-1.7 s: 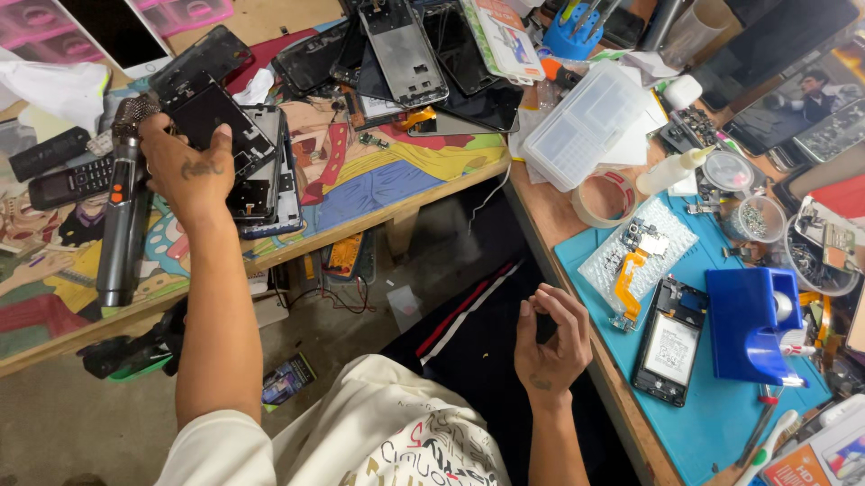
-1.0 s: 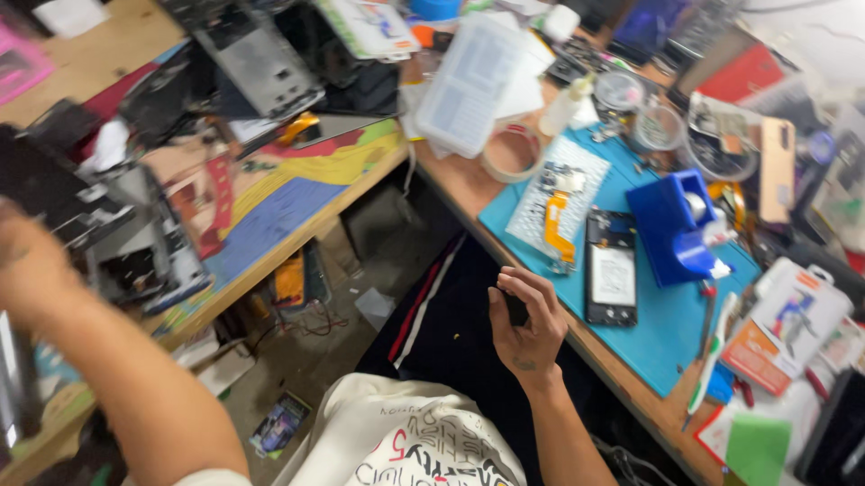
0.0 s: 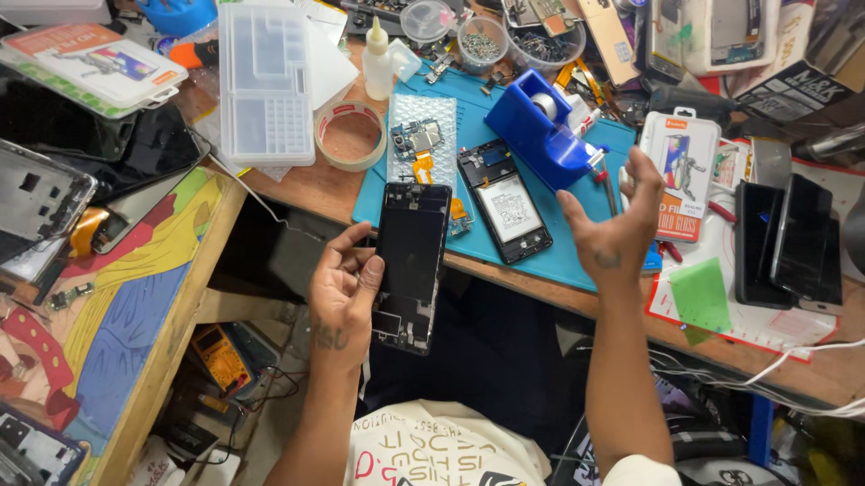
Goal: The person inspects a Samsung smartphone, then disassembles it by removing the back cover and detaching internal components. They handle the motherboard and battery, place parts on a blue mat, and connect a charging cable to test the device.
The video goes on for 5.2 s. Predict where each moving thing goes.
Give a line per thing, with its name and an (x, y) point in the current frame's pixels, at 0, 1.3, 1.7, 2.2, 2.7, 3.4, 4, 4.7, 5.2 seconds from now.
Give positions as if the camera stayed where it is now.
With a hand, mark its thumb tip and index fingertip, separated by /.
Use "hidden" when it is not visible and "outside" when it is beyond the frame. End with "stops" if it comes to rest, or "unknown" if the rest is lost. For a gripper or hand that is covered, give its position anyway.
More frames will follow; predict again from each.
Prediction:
black phone display chassis: (409, 267) (382, 301) (368, 320) (436, 309) (476, 214) (410, 254) (437, 260) (490, 234) (510, 226)
blue tape dispenser: (543, 128) (206, 246) (131, 285) (108, 302) stops
white phone battery: (510, 209) (510, 209) (510, 209) (510, 209) (510, 209) (521, 199) (526, 186) (527, 182) (539, 192)
black phone frame with blue tab: (504, 201) (504, 201) (504, 201) (504, 201) (504, 201) (515, 188) (523, 177) stops
left hand: (382, 260)/(369, 226) (361, 295)/(346, 268) (354, 296)/(337, 272) (422, 293)/(426, 256) (450, 234)/(466, 209) (398, 269)/(409, 246) (428, 272)/(444, 258) (479, 240)/(495, 230) (488, 228)/(496, 200)
right hand: (559, 196)/(627, 149) (209, 284)/(166, 221) (172, 317)/(100, 218) (456, 283)/(432, 251) (519, 245)/(523, 213) (513, 233)/(551, 185) (515, 169)/(527, 157) (515, 162)/(520, 161) (523, 154)/(527, 158)

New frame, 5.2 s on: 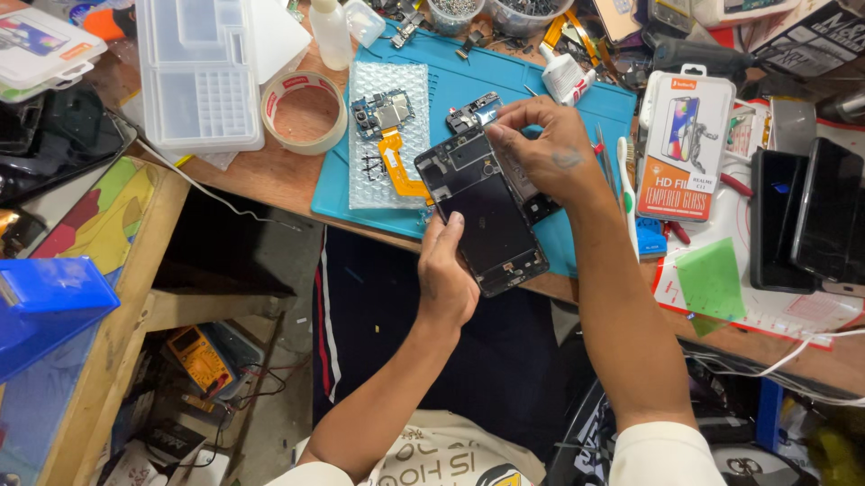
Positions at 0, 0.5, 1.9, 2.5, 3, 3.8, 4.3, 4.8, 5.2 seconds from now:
black phone display chassis: (481, 213) (436, 205) (465, 213) (456, 227) (410, 255) (346, 250) (346, 241) (312, 207) (361, 177)
white phone battery: (519, 171) (533, 149) (476, 235) (467, 244) (424, 274) (371, 265) (372, 256) (340, 222) (386, 193)
motherboard with orange flex cable: (383, 112) (383, 112) (383, 112) (383, 112) (383, 112) (387, 109) (397, 114) (435, 120) (483, 186)
left hand: (456, 216)/(467, 183) (418, 214)/(429, 184) (457, 233)/(473, 212) (448, 244)/(462, 216) (395, 275)/(417, 250) (336, 269)/(347, 238) (338, 259)/(356, 232) (308, 227)/(318, 198) (357, 199)/(366, 166)
right hand: (495, 129)/(501, 134) (530, 111)/(532, 113) (462, 226)/(481, 179) (471, 232)/(503, 186) (445, 264)/(446, 228) (405, 115)/(394, 84) (407, 133)/(412, 88) (448, 116)/(457, 94) (508, 176)/(526, 139)

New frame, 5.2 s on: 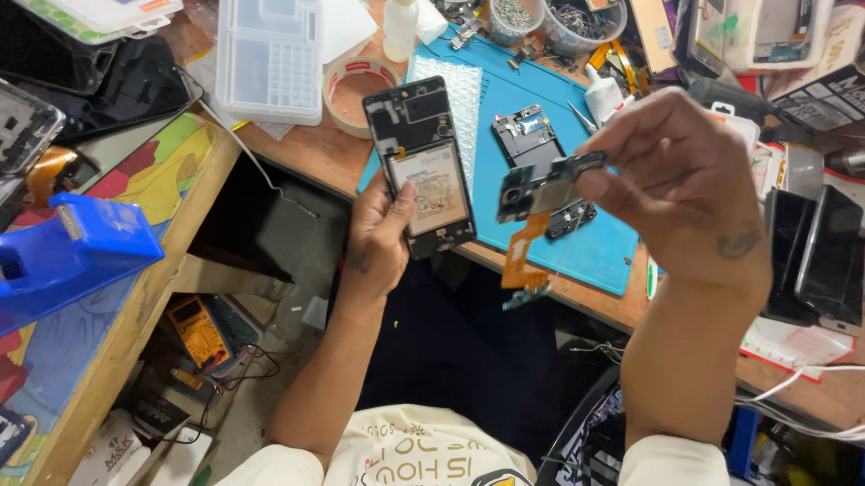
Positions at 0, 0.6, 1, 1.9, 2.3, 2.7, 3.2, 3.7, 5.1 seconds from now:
black phone display chassis: (419, 167) (480, 196) (482, 200) (489, 208) (490, 209) (490, 214) (493, 217) (492, 221) (490, 226)
white phone battery: (430, 188) (489, 233) (492, 225) (492, 224) (493, 225) (494, 230) (498, 234) (498, 238) (495, 242)
motherboard with orange flex cable: (547, 188) (508, 179) (498, 164) (499, 152) (499, 152) (497, 157) (505, 163) (498, 166) (493, 175)
left hand: (412, 188)/(424, 157) (466, 211)/(483, 182) (466, 211)/(485, 183) (462, 206)/(491, 190) (470, 212)/(495, 195) (473, 218)/(496, 200) (479, 223)/(498, 204) (486, 232)/(498, 212) (481, 231)/(497, 212)
right hand: (582, 179)/(603, 147) (545, 176)/(557, 149) (525, 160)/(535, 131) (526, 151)/(536, 123) (523, 151)/(534, 124) (521, 156)/(535, 131) (533, 161)/(548, 139) (517, 162)/(532, 141) (510, 166)/(529, 141)

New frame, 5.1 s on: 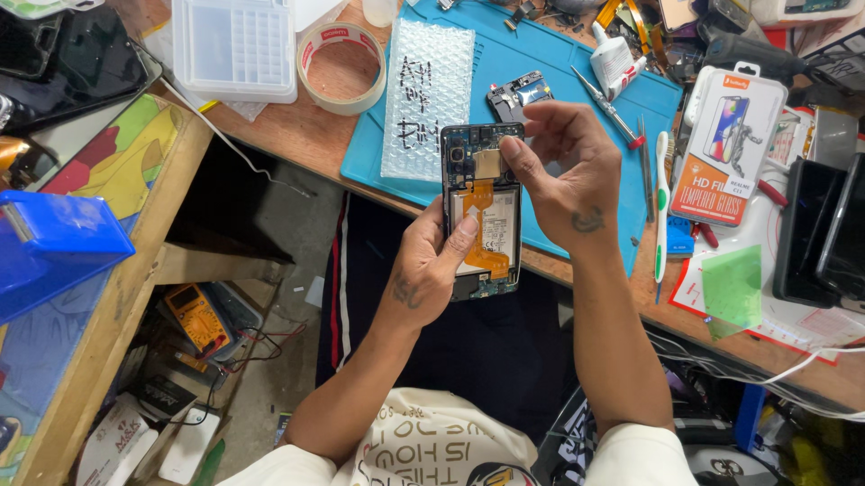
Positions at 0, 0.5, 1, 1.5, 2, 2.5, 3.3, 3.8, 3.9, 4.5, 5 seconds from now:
black phone display chassis: (482, 211) (479, 213) (457, 178) (462, 186) (466, 189) (465, 189) (465, 195) (472, 205) (472, 209) (477, 217) (490, 237)
white phone battery: (488, 228) (487, 230) (466, 196) (473, 205) (476, 208) (476, 207) (475, 213) (482, 228) (482, 231) (482, 239) (491, 261)
motherboard with orange flex cable: (482, 155) (479, 155) (447, 117) (460, 126) (464, 132) (466, 133) (465, 138) (473, 149) (474, 154) (481, 169) (497, 194)
left hand: (472, 217)/(490, 195) (478, 220)/(488, 200) (458, 189)/(467, 171) (465, 205)/(473, 182) (470, 211)/(475, 188) (472, 213)/(476, 191) (470, 214)/(476, 191) (458, 218)/(477, 191) (448, 209)/(476, 188) (454, 200)/(479, 201) (467, 220)/(490, 227)
right hand: (503, 144)/(525, 115) (518, 149)/(517, 122) (545, 251)/(518, 226) (515, 264)/(507, 238) (510, 266)/(504, 243) (511, 264)/(505, 247) (507, 270)/(502, 251) (508, 274)/(505, 260) (507, 278)/(505, 264) (493, 291)/(499, 273) (510, 254)/(561, 184)

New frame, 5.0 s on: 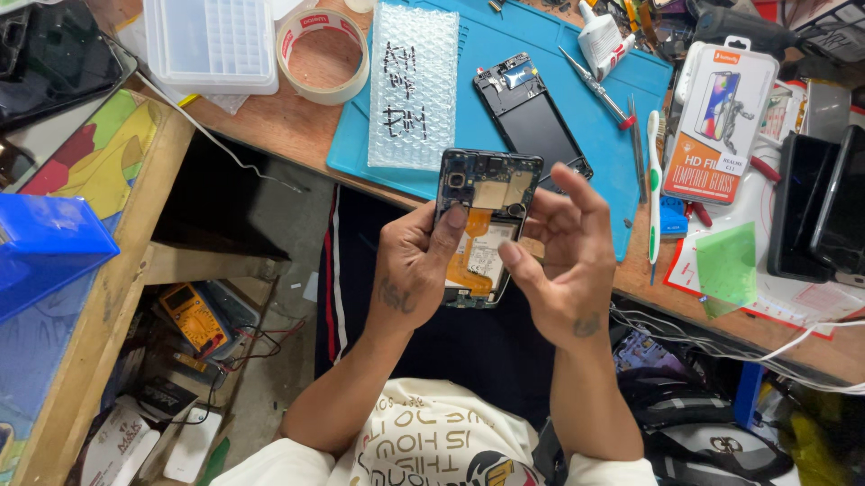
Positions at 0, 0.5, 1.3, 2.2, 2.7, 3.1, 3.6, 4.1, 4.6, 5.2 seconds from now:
black phone display chassis: (482, 229) (490, 240) (492, 243) (487, 246) (487, 244) (489, 245) (491, 244) (489, 245) (488, 246) (480, 243)
white phone battery: (484, 254) (481, 275) (482, 281) (478, 280) (478, 280) (482, 281) (482, 280) (481, 280) (481, 281) (480, 266)
motherboard with orange flex cable: (489, 185) (500, 204) (502, 208) (498, 213) (498, 209) (501, 209) (503, 207) (501, 210) (500, 212) (488, 202)
left hand: (458, 212)/(483, 219) (467, 234)/(490, 234) (470, 238)/(481, 254) (470, 238)/(476, 256) (471, 236)/(480, 252) (470, 239)/(483, 248) (476, 236)/(479, 259) (474, 237)/(482, 254) (473, 241)/(482, 251) (466, 226)/(484, 231)
right hand: (503, 247)/(555, 173) (485, 231)/(531, 144) (478, 236)/(527, 153) (480, 236)/(522, 161) (479, 233)/(522, 161) (481, 237)/(526, 157) (483, 233)/(524, 159) (480, 232)/(519, 162) (476, 234)/(516, 166) (497, 237)/(512, 177)

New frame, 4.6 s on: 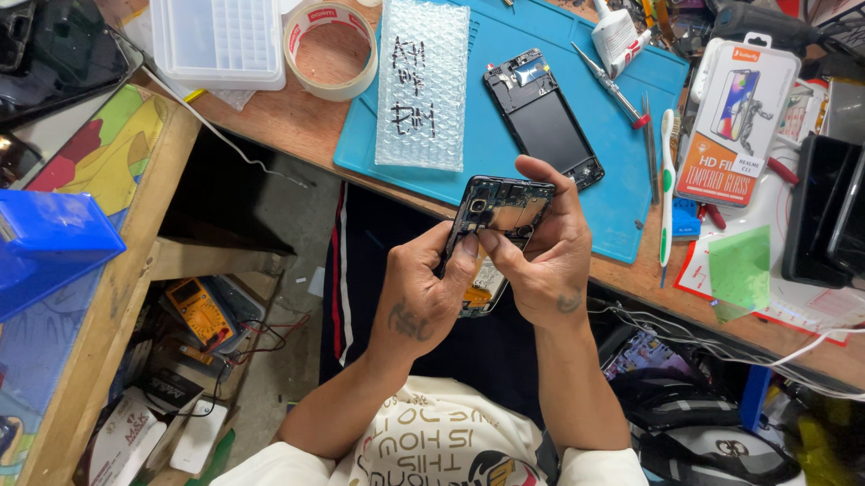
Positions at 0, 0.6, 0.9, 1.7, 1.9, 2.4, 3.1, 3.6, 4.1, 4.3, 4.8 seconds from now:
black phone display chassis: (492, 244) (484, 241) (486, 242) (485, 242) (463, 224) (465, 216) (491, 211) (499, 213) (544, 232) (543, 234) (543, 218)
white phone battery: (484, 279) (483, 265) (485, 266) (484, 267) (473, 247) (480, 239) (505, 234) (518, 236) (559, 252) (558, 253) (549, 234)
motherboard with orange flex cable: (504, 209) (492, 199) (495, 205) (493, 201) (463, 171) (464, 162) (493, 157) (503, 159) (551, 178) (547, 180) (537, 161)
left hand: (476, 239)/(485, 250) (469, 224)/(487, 229) (474, 229)/(486, 235) (480, 228)/(486, 230) (458, 209)/(474, 214) (464, 207)/(476, 209) (493, 201)/(505, 205) (503, 205)/(510, 206) (553, 264)/(553, 221) (555, 279)/(552, 224) (546, 256)/(539, 200)
right hand: (479, 231)/(521, 163) (500, 235)/(516, 173) (492, 230)/(511, 182) (497, 229)/(508, 185) (516, 240)/(512, 193) (510, 287)/(504, 260) (516, 290)/(522, 250) (519, 288)/(529, 252) (567, 307)/(575, 267) (565, 307)/(572, 269) (584, 349)/(583, 318)

